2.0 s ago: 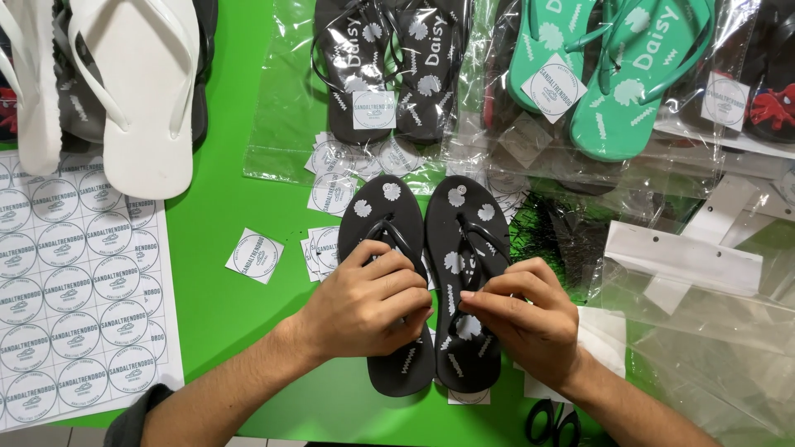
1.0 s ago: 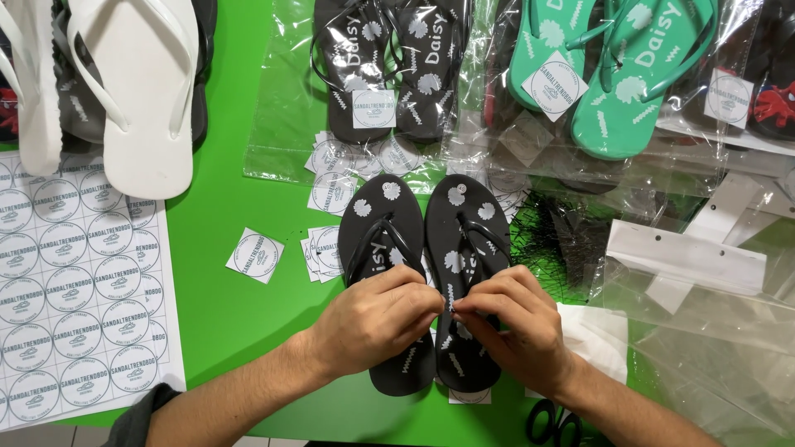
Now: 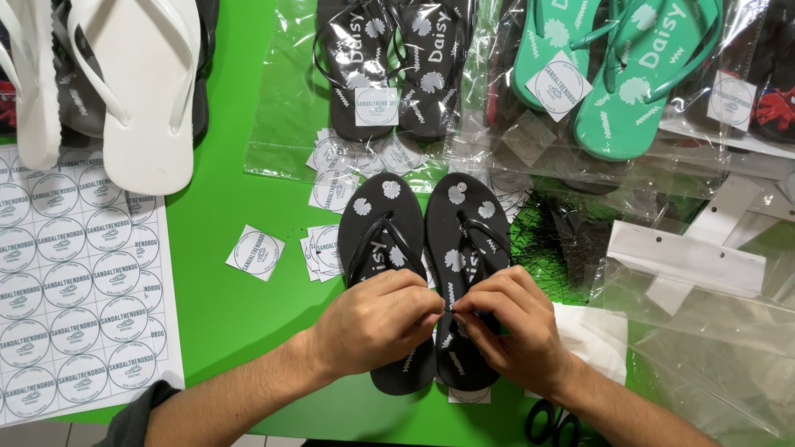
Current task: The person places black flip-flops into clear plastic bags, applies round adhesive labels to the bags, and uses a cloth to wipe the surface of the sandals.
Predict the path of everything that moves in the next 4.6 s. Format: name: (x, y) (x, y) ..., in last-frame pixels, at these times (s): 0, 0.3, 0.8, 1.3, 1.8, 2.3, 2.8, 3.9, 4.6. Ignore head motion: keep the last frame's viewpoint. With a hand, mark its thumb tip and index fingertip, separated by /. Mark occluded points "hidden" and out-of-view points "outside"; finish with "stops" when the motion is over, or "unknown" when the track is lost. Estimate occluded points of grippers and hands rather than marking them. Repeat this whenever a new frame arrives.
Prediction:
white tissue sheet: (590, 343) (590, 343) (590, 343) (590, 343) (590, 343) (590, 343) (590, 343) (590, 343) (577, 376)
left hand: (437, 310)/(435, 309) (435, 310)/(433, 308) (437, 312)/(434, 310) (434, 325)/(432, 317) (434, 309)/(429, 316) (436, 308)/(434, 310) (435, 313)/(434, 316) (438, 314)/(423, 318) (415, 312)/(414, 316)
right hand: (457, 308)/(464, 307) (456, 309)/(461, 308) (456, 310)/(460, 309) (456, 308)/(459, 308) (454, 309)/(456, 308) (490, 312)/(496, 300) (559, 397)/(558, 385) (487, 446)/(477, 406) (588, 368)/(584, 339)

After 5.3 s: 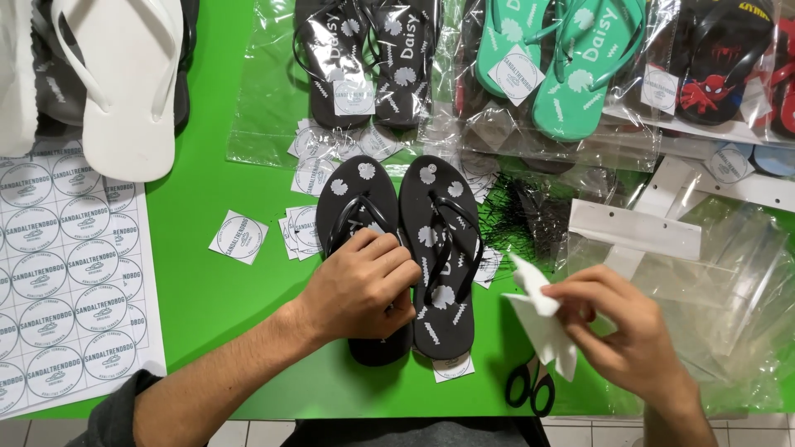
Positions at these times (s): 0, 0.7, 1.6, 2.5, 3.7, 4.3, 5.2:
white tissue sheet: (543, 318) (506, 326) (547, 305) (518, 309) (510, 311) stops
small wadded white cloth: hidden hidden hidden hidden (421, 232) (401, 189) (414, 181)
left hand: (399, 283)/(399, 285) (374, 246)/(381, 225) (425, 305)/(452, 260) (423, 305)/(449, 259) (434, 312)/(450, 266) (431, 314)/(445, 267) (427, 307)/(432, 280)
right hand: (566, 317)/(554, 292) (510, 316)/(503, 296) (557, 281)/(544, 236) (528, 311)/(525, 302) (415, 232)/(421, 232) (416, 187)/(411, 189) (426, 214)/(412, 189)

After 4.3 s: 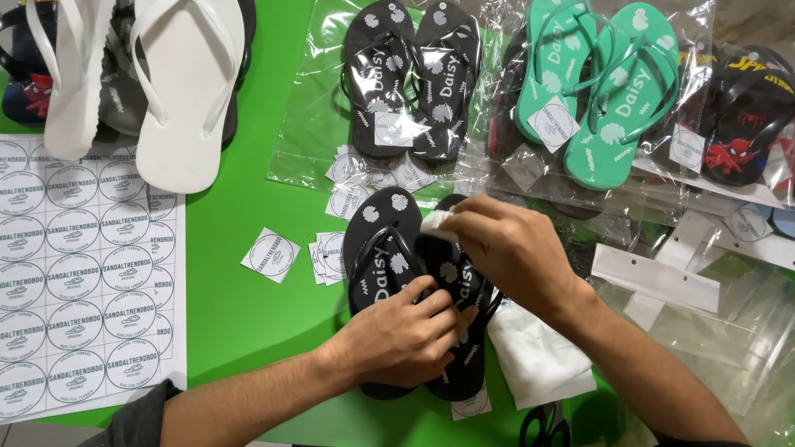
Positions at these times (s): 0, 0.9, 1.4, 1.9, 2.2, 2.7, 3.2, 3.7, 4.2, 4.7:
small wadded white cloth: (437, 225) (449, 218) (505, 212) (481, 258) (508, 303) (480, 254) (506, 302) (471, 261) (460, 280) (475, 322)
left hand: (455, 351)/(473, 305) (452, 343)/(460, 316) (453, 331)/(463, 308) (453, 324)/(446, 325) (448, 319)/(437, 326) (449, 323)/(440, 327) (448, 320)/(435, 325) (451, 323)/(441, 320) (444, 329)/(449, 294) (434, 324)/(437, 298)
right hand: (452, 225)/(447, 226) (459, 252)/(445, 225) (524, 238)/(520, 214) (502, 264)/(483, 251) (546, 295)/(508, 319) (504, 267)/(482, 246) (516, 316)/(500, 315) (487, 266)/(474, 259) (464, 299)/(456, 285) (498, 326)/(476, 323)

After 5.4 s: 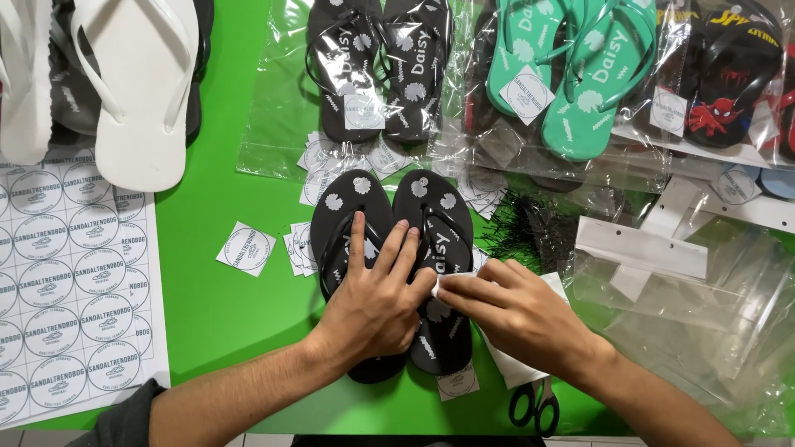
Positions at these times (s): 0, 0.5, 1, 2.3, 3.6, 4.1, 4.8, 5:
small wadded white cloth: (440, 287) (447, 326) (423, 329) (314, 222) (364, 176) (389, 221) (383, 206) (387, 189)
left hand: (410, 303)/(416, 282) (414, 302)/(416, 282) (414, 299)/(415, 282) (411, 301)/(429, 273) (413, 301)/(436, 271) (415, 300)/(436, 270) (428, 295)/(443, 265) (418, 298)/(447, 263)
right hand: (468, 296)/(442, 288) (473, 327)/(436, 333) (457, 338)/(417, 334) (321, 205)/(307, 222) (366, 168)/(357, 164) (405, 214)/(386, 227) (401, 200)/(388, 209) (409, 185)/(394, 190)

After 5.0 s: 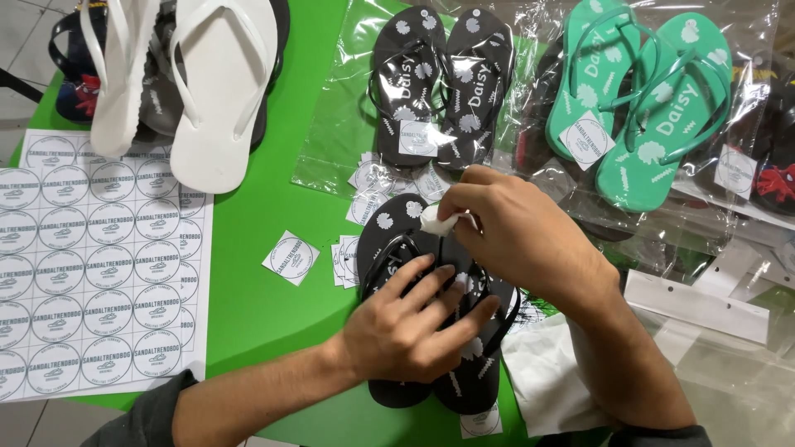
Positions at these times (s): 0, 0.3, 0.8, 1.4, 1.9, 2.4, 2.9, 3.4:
small wadded white cloth: (439, 220) (395, 286) (381, 286) (379, 306) (387, 341) (374, 366) (367, 371) (394, 347)
left hand: (460, 334)/(493, 303) (379, 199)/(383, 201) (391, 214)/(383, 211) (396, 215)/(384, 213) (379, 212)/(387, 215) (378, 212)/(388, 215) (390, 213)/(389, 212) (392, 216)/(391, 214)
right hand: (461, 219)/(444, 221) (419, 288)/(402, 285) (399, 294)/(399, 294) (399, 312)/(399, 319) (423, 329)/(415, 347) (408, 355)/(401, 374) (388, 365)/(389, 373) (416, 346)/(417, 352)

